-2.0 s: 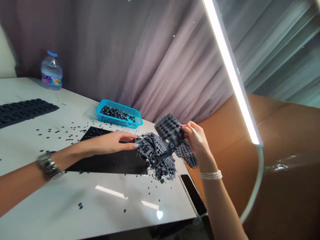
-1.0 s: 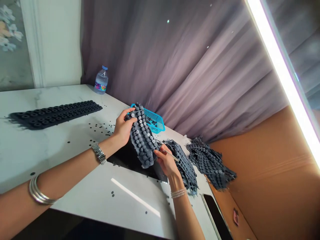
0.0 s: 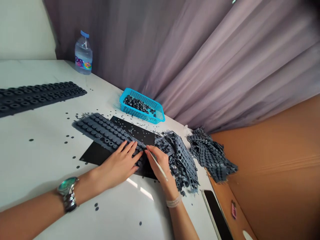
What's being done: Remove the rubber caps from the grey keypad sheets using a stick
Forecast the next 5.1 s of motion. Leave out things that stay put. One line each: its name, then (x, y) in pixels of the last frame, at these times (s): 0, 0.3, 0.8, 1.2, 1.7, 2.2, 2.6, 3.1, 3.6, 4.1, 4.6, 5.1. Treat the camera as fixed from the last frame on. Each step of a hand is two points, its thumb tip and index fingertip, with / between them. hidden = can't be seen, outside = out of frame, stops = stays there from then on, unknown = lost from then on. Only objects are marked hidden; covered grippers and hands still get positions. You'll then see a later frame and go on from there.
thin white stick: (158, 165) (157, 169) (154, 173) (160, 168) (155, 173) (158, 169) (157, 172) (162, 163) (152, 170) (159, 163) (154, 176) (156, 167)
left hand: (138, 163)/(143, 151) (138, 166)/(142, 152) (137, 169)/(141, 155) (137, 170)/(141, 155) (137, 170)/(141, 156) (138, 170)/(141, 154) (138, 170)/(141, 154) (138, 169)/(141, 154) (138, 170)/(139, 155) (138, 169)/(141, 153) (137, 171)/(136, 151) (137, 170)/(136, 152)
right hand: (148, 151)/(145, 147) (147, 154)/(143, 151) (145, 155)/(140, 153) (151, 151)/(148, 149) (145, 156)/(141, 154) (148, 152)/(146, 151) (145, 156)/(143, 154) (155, 149)/(153, 146) (141, 153)/(139, 151) (151, 148)/(149, 146) (141, 158)/(138, 156) (151, 151)/(148, 148)

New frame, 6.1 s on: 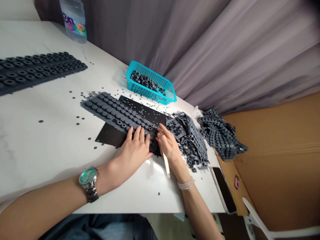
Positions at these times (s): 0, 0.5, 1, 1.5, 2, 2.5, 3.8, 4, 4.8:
thin white stick: (165, 159) (171, 162) (167, 160) (169, 163) (177, 155) (163, 148) (163, 153) (161, 152) (158, 143)
right hand: (160, 138)/(156, 137) (160, 145)/(158, 142) (163, 140)/(161, 137) (158, 144)/(156, 141) (169, 136)/(168, 132) (150, 133)/(148, 129) (149, 136)/(146, 133) (149, 135)/(146, 132) (146, 129)/(144, 126)

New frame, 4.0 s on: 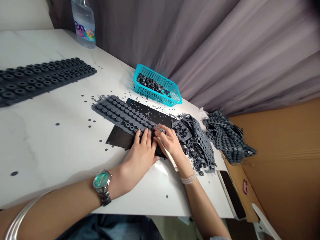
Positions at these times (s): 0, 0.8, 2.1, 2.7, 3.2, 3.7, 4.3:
thin white stick: (168, 154) (165, 145) (172, 137) (166, 150) (168, 151) (165, 149) (164, 147)
right hand: (156, 137)/(153, 135) (154, 131)/(151, 128) (162, 125)/(160, 122) (152, 135)/(150, 131) (153, 136)/(150, 132) (157, 130)/(154, 127) (149, 133)/(147, 130)

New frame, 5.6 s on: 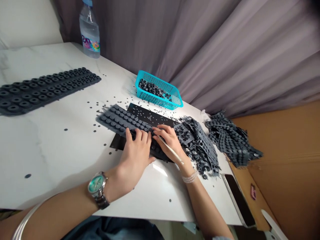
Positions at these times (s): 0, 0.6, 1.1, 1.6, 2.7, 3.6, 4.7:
thin white stick: (171, 150) (168, 159) (165, 160) (167, 156) (166, 156) (166, 150) (168, 144)
right hand: (155, 136)/(152, 133) (153, 143)/(150, 139) (154, 140)/(150, 138) (151, 140)/(147, 137) (149, 140)/(147, 137) (152, 135)/(149, 132) (159, 128)/(156, 126)

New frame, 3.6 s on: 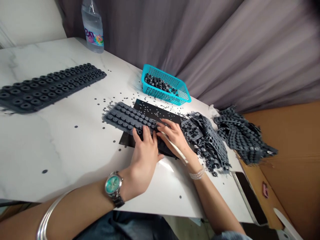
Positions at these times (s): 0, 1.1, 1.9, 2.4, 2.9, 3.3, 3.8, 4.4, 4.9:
thin white stick: (174, 147) (177, 140) (169, 146) (179, 137) (167, 143) (170, 134) (171, 147) (174, 136) (164, 141)
right hand: (160, 132)/(157, 129) (166, 124)/(164, 122) (156, 132)/(154, 130) (166, 123)/(164, 120) (153, 129)/(151, 126) (162, 119)/(159, 118) (153, 134)/(149, 131) (162, 122)/(159, 121) (149, 128)/(146, 125)

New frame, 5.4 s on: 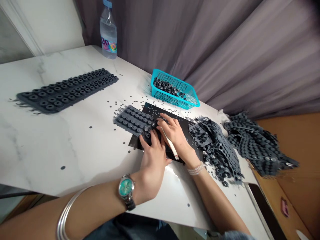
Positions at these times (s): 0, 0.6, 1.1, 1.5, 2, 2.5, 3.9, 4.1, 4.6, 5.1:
thin white stick: (170, 143) (176, 150) (171, 148) (181, 134) (169, 141) (173, 129) (165, 137) (165, 139) (170, 127) (165, 137)
right hand: (160, 126)/(156, 125) (157, 137)/(153, 133) (157, 133)/(153, 133) (168, 121)/(165, 118) (154, 128)/(151, 126) (164, 117)/(162, 116) (149, 126)/(146, 123) (149, 126)/(146, 123) (158, 116)/(156, 114) (149, 125)/(146, 124)

